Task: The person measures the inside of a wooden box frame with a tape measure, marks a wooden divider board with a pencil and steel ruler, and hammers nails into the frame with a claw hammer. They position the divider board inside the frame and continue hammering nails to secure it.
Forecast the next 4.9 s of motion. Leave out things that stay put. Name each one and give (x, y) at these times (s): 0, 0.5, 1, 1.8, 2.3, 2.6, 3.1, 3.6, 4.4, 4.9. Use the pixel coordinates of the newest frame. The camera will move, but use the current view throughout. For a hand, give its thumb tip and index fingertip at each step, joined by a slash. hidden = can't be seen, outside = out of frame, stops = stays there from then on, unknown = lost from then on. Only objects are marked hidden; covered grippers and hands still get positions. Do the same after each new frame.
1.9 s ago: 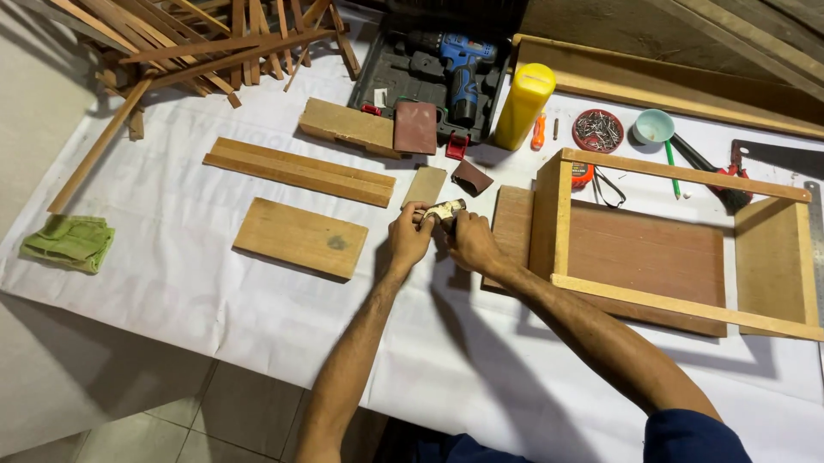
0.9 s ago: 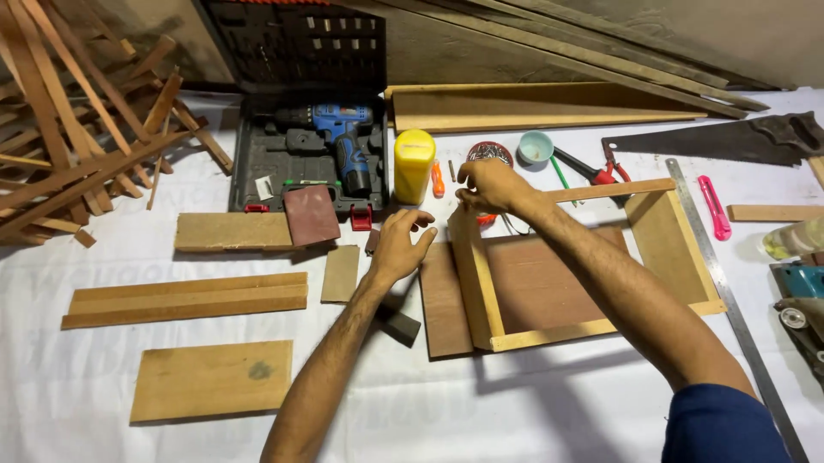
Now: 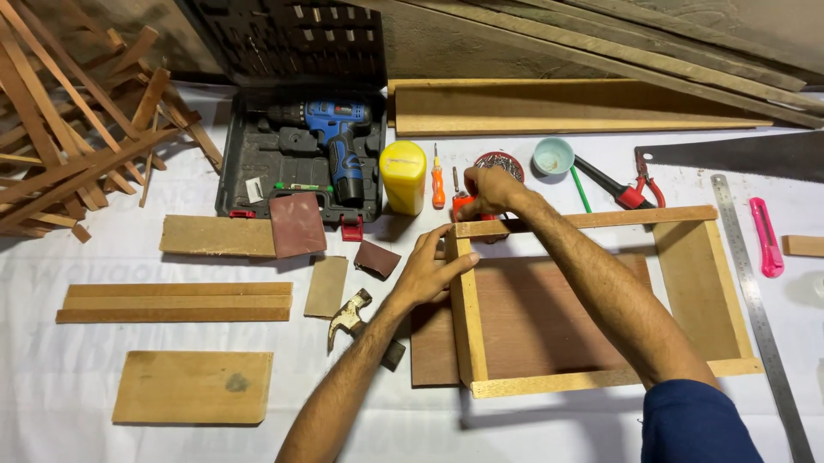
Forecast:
orange tape measure: (469, 210) (522, 219) (591, 347) (698, 296) (638, 257) (682, 273) (675, 251) (648, 240) (635, 242) (577, 251)
left hand: (472, 260)/(450, 226) (543, 274)/(491, 178) (593, 340)/(560, 275) (666, 302)/(626, 254) (599, 247)/(584, 235) (630, 266)/(606, 243) (632, 240)/(605, 242) (624, 246)/(597, 234) (622, 245)/(600, 238) (562, 247)/(544, 246)
right hand: (461, 218)/(469, 197) (512, 185)/(534, 167) (573, 289)/(566, 267) (655, 264)/(644, 263) (712, 231)/(702, 232) (646, 263)/(631, 254) (697, 224)/(686, 224) (679, 229)/(678, 231) (669, 240)/(680, 221) (663, 247)/(663, 218)

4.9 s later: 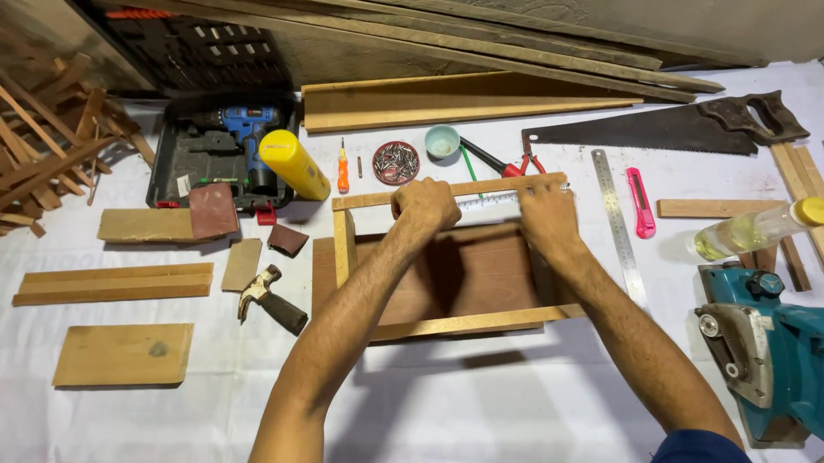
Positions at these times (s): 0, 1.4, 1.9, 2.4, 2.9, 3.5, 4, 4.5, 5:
orange tape measure: (420, 206) (308, 213) (316, 214) (316, 216) (310, 212) (326, 242) (313, 264) (372, 287) (413, 291)
left hand: (441, 212)/(429, 214) (325, 212)/(333, 205) (318, 210)/(323, 206) (317, 210)/(322, 208) (321, 213)/(323, 211) (334, 249)/(341, 243) (331, 271)/(334, 264) (395, 295)/(388, 285) (428, 293)/(432, 291)
right hand: (541, 209)/(538, 182) (465, 200)/(467, 186) (468, 197)/(471, 187) (468, 203)/(472, 190) (474, 202)/(476, 191) (567, 233)/(580, 219) (584, 240)/(583, 234) (579, 276)/(584, 270) (574, 288)/(574, 279)

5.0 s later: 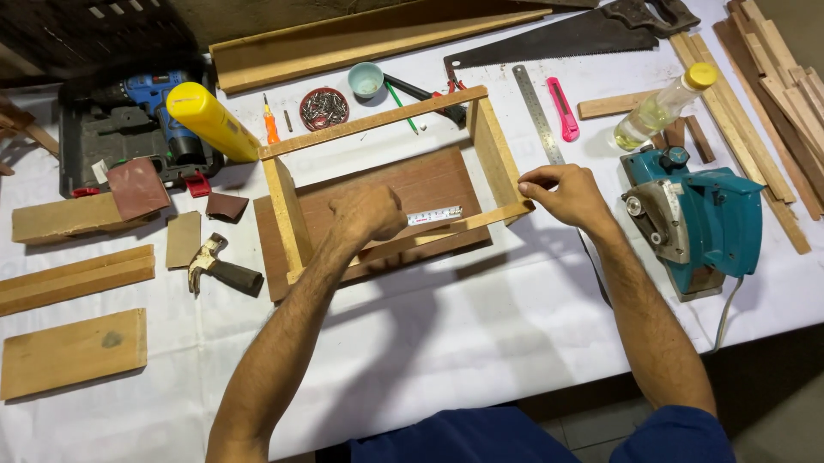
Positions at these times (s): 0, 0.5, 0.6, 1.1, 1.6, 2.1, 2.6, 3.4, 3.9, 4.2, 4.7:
orange tape measure: (379, 220) (464, 205) (466, 205) (436, 209) (376, 231) (376, 233) (326, 243) (281, 248) (273, 251) (271, 255) (272, 262)
left hand: (393, 218)/(397, 218) (483, 207)/(471, 202) (486, 209)/(472, 203) (454, 208)/(443, 209) (394, 226)/(386, 231) (402, 226)/(382, 233) (333, 241)/(333, 245) (286, 251)/(287, 251) (281, 250)/(280, 256) (286, 251)/(281, 255) (271, 258)/(277, 260)
right hand: (524, 187)/(523, 181) (526, 190)/(530, 185) (528, 194)/(530, 187) (521, 192)/(532, 194) (528, 191)/(518, 192) (404, 218)/(400, 205) (404, 215)/(411, 213) (406, 214)/(413, 212) (384, 226)/(389, 222) (323, 281)/(316, 241) (327, 279)/(321, 241)

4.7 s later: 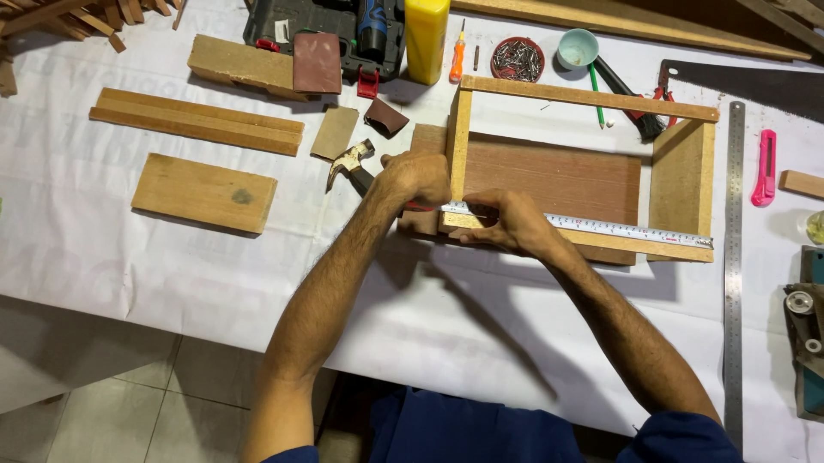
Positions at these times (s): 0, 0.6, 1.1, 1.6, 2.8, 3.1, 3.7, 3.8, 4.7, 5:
right hand: (465, 243)/(468, 203) (466, 243)/(468, 202) (468, 244)/(467, 205) (474, 231)/(474, 207) (480, 241)/(482, 206) (482, 235)/(490, 217) (480, 237)/(482, 212) (478, 240)/(482, 209) (474, 247)/(472, 202) (474, 203)/(465, 187)

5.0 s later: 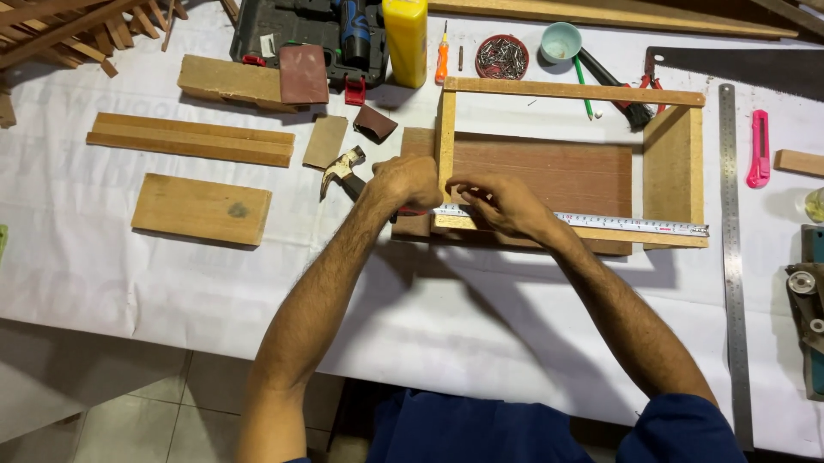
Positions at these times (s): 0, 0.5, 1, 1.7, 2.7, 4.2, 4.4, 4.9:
right hand: (462, 199)/(452, 184) (466, 202)/(433, 178) stops

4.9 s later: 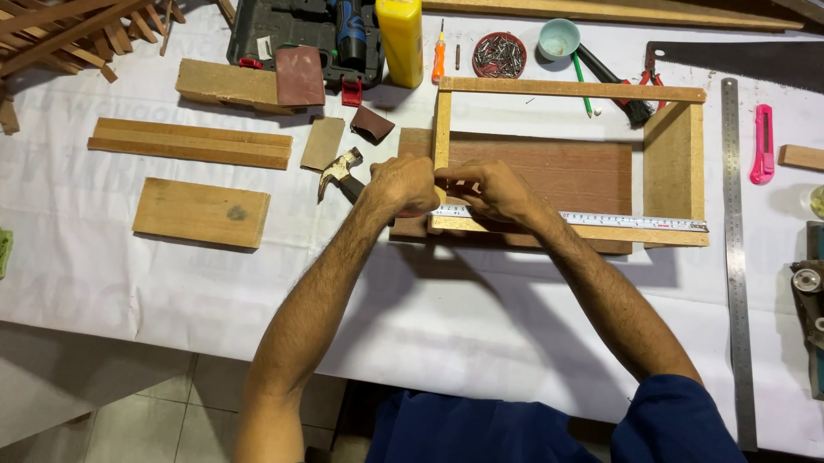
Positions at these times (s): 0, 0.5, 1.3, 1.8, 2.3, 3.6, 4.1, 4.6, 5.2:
orange tape measure: (413, 207) (413, 208) (412, 208) (411, 209) (412, 209) (415, 205) (412, 198) (348, 214) (301, 244)
left hand: (415, 201)/(415, 198) (414, 202)/(416, 199) (417, 201)/(414, 198) (414, 201)/(414, 198) (417, 198)/(413, 197) (419, 198)/(421, 199) (443, 201)/(428, 196) (367, 224)/(354, 207) (326, 229)/(319, 218)
right hand: (450, 195)/(434, 174) (451, 196)/(434, 174) (453, 194)/(432, 172) (452, 196)/(433, 173) (451, 195)/(437, 173) (464, 190)/(443, 172) (451, 197)/(467, 188) (366, 215)/(361, 214) (360, 231)/(343, 216)

